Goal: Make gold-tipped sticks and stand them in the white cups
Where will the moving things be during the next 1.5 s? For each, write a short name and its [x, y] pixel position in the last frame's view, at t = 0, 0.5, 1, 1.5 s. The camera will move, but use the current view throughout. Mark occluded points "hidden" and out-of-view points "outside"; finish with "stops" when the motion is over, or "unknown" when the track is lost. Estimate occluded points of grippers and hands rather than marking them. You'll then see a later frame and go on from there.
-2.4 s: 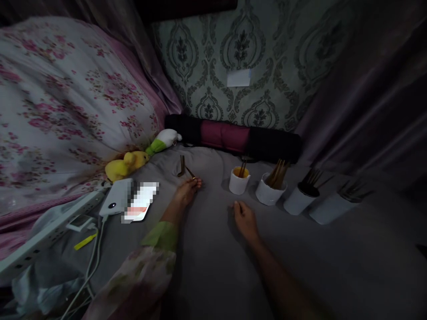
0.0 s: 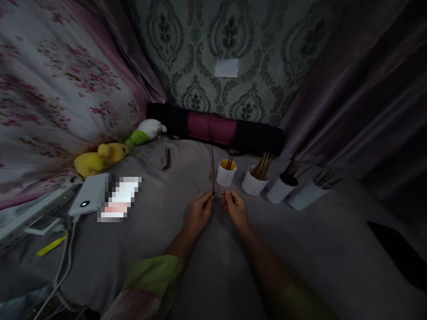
thin brown stick: [213, 173] [225, 184] [229, 188] [230, 188]

